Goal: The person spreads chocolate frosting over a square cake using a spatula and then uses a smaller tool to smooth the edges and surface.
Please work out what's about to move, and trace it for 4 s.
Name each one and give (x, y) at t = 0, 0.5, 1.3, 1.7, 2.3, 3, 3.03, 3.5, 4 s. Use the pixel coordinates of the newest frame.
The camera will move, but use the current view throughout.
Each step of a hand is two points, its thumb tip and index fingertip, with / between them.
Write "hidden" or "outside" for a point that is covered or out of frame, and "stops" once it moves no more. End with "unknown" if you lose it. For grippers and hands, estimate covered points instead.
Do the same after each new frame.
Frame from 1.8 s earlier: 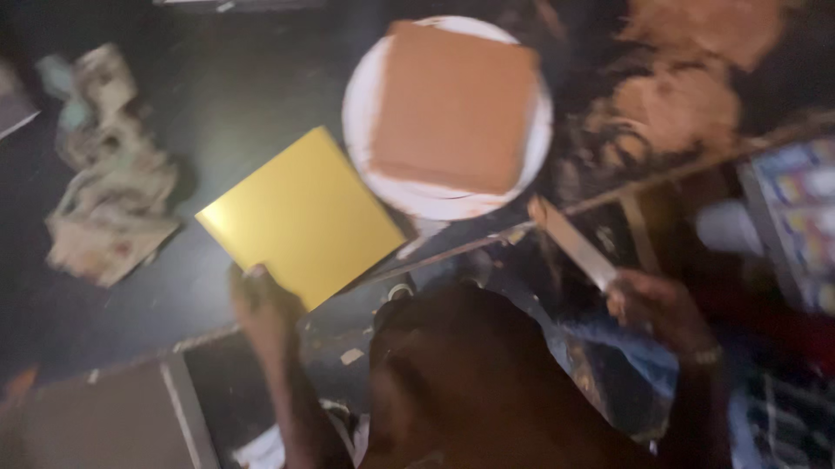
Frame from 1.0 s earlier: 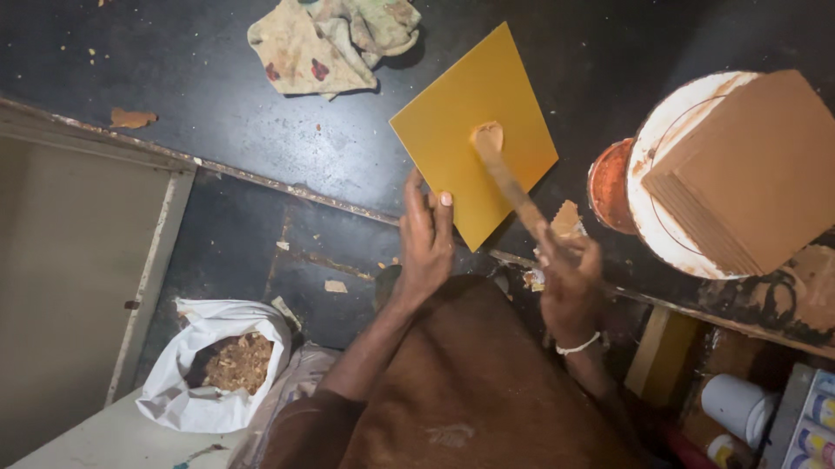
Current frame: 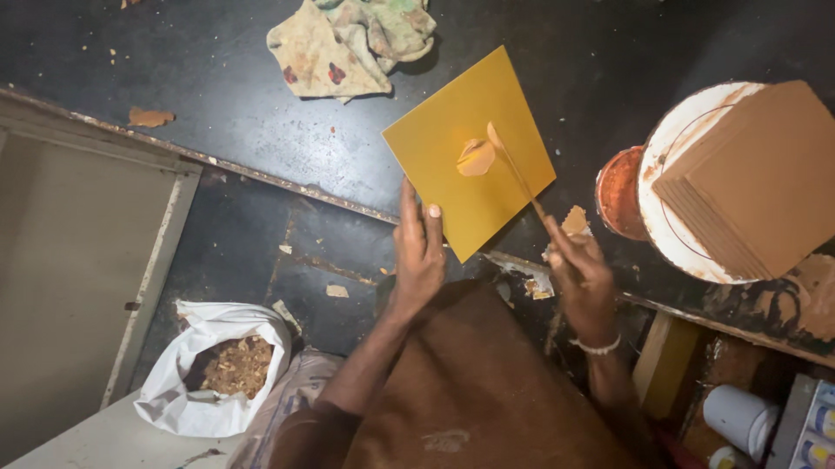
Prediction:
square gold cake board: (470, 152) (465, 150) (464, 141) (450, 139) (500, 127) (524, 161) (524, 155) (502, 146) (524, 143)
long metal spatula with maroon handle: (543, 215) (509, 241) (516, 264) (706, 393) (707, 426) (704, 361) (698, 355) (738, 450) outside
left hand: (433, 205)/(411, 168) (427, 200)/(407, 167) (421, 196)/(398, 164) (421, 185)/(406, 163) (456, 168)/(460, 145) (504, 202)/(499, 162) (500, 201)/(497, 163) (450, 155)/(430, 171) (713, 136)/(714, 149)
right hand: (553, 253)/(551, 225) (530, 275)/(525, 249) (539, 303)/(532, 271) (690, 421)/(709, 398) (710, 446)/(707, 416) (683, 398)/(720, 367) (679, 401)/(713, 369) outside (834, 448)/outside

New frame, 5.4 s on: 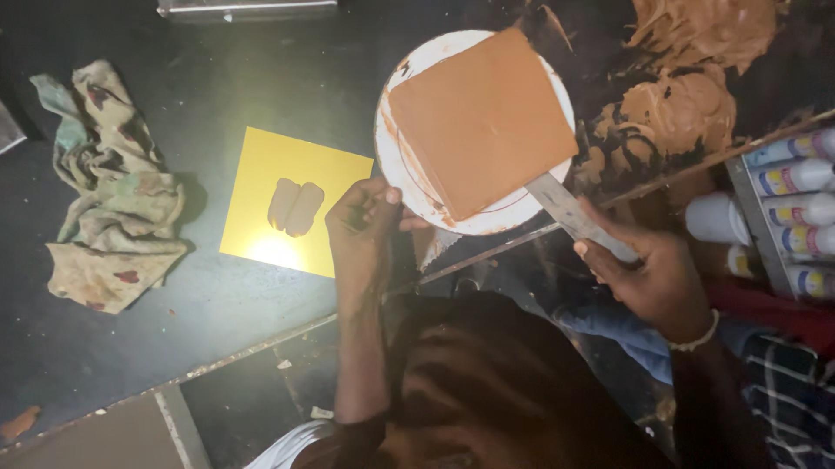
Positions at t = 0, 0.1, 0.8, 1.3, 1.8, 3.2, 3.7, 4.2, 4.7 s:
long metal spatula with maroon handle: (587, 228) (579, 230) (566, 231) (555, 235) (552, 254) (390, 258) (348, 238) (323, 255) (314, 261)
square chocolate-frosted cake: (483, 122) (482, 125) (483, 115) (464, 126) (463, 144) (288, 243) (271, 228) (245, 241) (236, 239)
white cake turntable with orange base: (475, 133) (476, 134) (459, 124) stops
left hand: (395, 188)/(400, 183) (396, 189)/(404, 184) (365, 190)/(369, 168) (338, 199)/(336, 161) (324, 204)/(345, 159) (181, 392)/(200, 320) (180, 341)/(199, 289) (144, 349)/(161, 297) (122, 342)/(145, 291)
right hand: (581, 252)/(581, 205) (572, 253)/(574, 205) (566, 261)/(571, 226) (562, 267)/(563, 231) (556, 284)/(559, 252) (389, 275)/(387, 253) (351, 253)/(346, 237) (325, 272)/(317, 253) (312, 274)/(308, 254)

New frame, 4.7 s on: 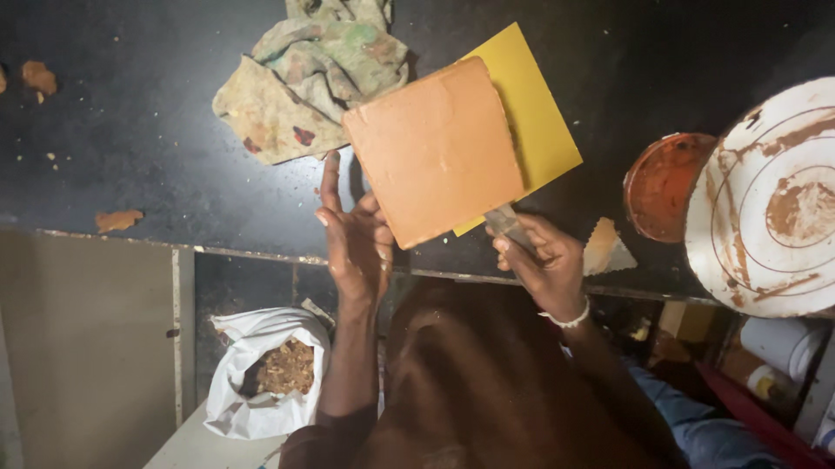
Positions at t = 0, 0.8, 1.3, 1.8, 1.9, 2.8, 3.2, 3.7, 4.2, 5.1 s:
long metal spatula with maroon handle: (509, 229) (594, 207) hidden hidden hidden (560, 208) (564, 198) (585, 174) (598, 195) (603, 197)
square chocolate-frosted cake: (434, 152) (516, 135) (513, 131) (519, 135) (515, 132) (502, 142) (500, 140) (507, 101) (522, 111) (515, 112)
left hand: (316, 214)/(331, 157) (442, 190)/(412, 152) (449, 182)/(412, 156) (456, 180)/(416, 157) (452, 178)/(415, 155) (461, 190)/(405, 164) (458, 199)/(394, 166) (568, 172)/(620, 116) (582, 134)/(650, 95) (593, 173)/(644, 95)
right hand: (502, 242)/(503, 216) (594, 216)/(592, 202) (590, 231)/(600, 212) (598, 222)/(597, 202) (595, 219)/(593, 200) (567, 218)/(563, 208) (564, 213)/(565, 197) (571, 180)/(583, 162) (579, 194)/(583, 177) (596, 197)/(600, 168)

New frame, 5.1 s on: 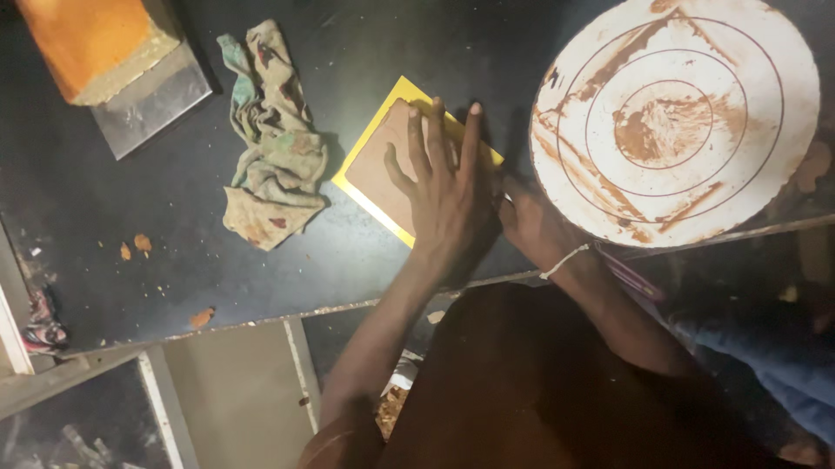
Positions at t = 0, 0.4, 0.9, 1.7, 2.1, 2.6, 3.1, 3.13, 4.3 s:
square gold cake board: (415, 167) (416, 159) (413, 160) (410, 156) (400, 163) (393, 164) (390, 179) (390, 179) (397, 165)
long metal spatula with maroon handle: (511, 199) (493, 185) (505, 188) (495, 181) (495, 182) (521, 194) (575, 239) (572, 241) (549, 205)
left hand: (487, 183)/(473, 110) (427, 253)/(403, 235) (443, 252)/(426, 232) (505, 236)/(485, 214) (503, 231)/(484, 213) (504, 228)/(485, 214) (486, 252)/(473, 222) (484, 257)/(469, 226) (473, 270)/(452, 238)
right hand: (504, 202)/(496, 175) (497, 203)/(499, 165) (500, 202)/(504, 163) (496, 199)/(499, 158) (502, 201)/(505, 161) (532, 215)/(534, 172) (602, 269)/(601, 233) (599, 271)/(598, 235) (571, 235)/(570, 199)

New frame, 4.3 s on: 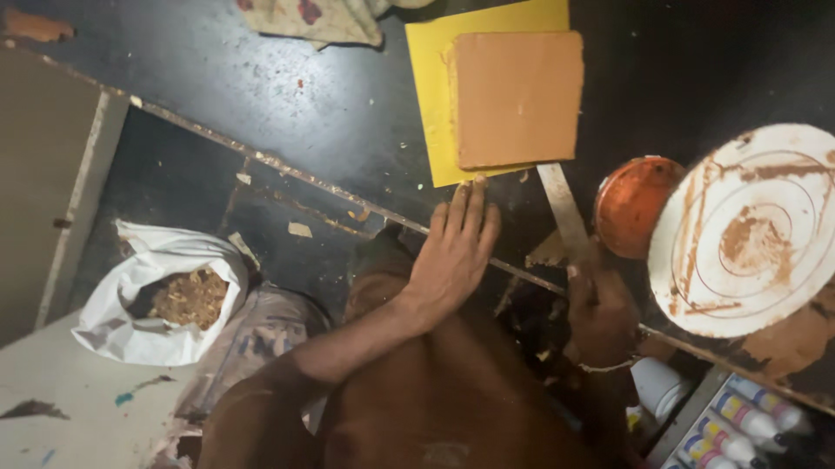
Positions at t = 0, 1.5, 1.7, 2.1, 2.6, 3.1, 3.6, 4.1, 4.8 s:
square gold cake board: (493, 94) (493, 91) (492, 91) (490, 98) (490, 84) (490, 84) (484, 86) (468, 100) (433, 164)
long metal spatula with maroon handle: (573, 234) (579, 210) (579, 206) (604, 204) (603, 218) (593, 207) (585, 148) (575, 155) (538, 201)
square chocolate-frosted cake: (518, 99) (502, 87) (504, 85) (499, 85) (499, 85) (499, 85) (499, 85) (477, 87) (438, 157)
left hand: (481, 241)/(488, 202) (481, 244)/(488, 203) (483, 243)/(489, 202) (480, 245)/(487, 203) (387, 125)/(384, 99) (391, 114)/(392, 67) (385, 133)/(372, 92) (371, 138)/(363, 92) (349, 199)/(352, 173)
right hand: (574, 269)/(591, 242) (580, 236)/(596, 206) (580, 229)/(598, 200) (596, 231)/(617, 207) (588, 252)/(611, 235) (572, 239)/(593, 224) (566, 152)/(563, 150) (542, 175)/(541, 181) (513, 232)/(507, 231)

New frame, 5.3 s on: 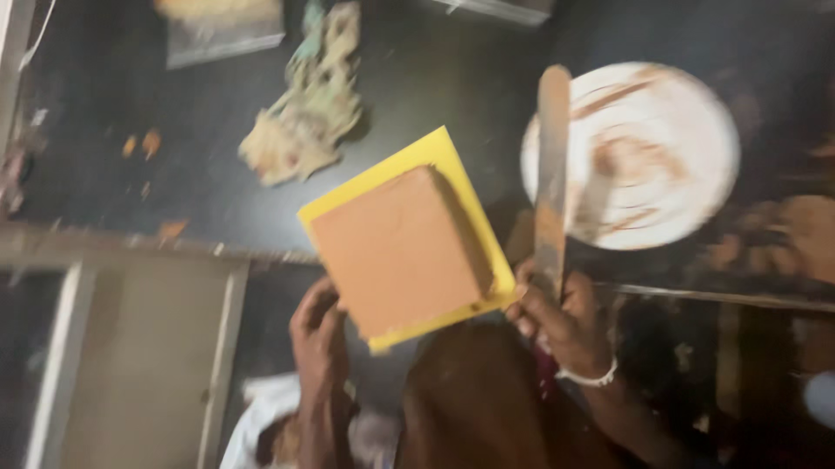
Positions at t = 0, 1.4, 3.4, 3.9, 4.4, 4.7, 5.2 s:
long metal spatula with maroon handle: (549, 241) hidden hidden hidden hidden outside (742, 351)
stained cloth rag: (307, 104) (307, 104) (307, 104) (307, 104) (307, 104) (319, 54) (329, 49)

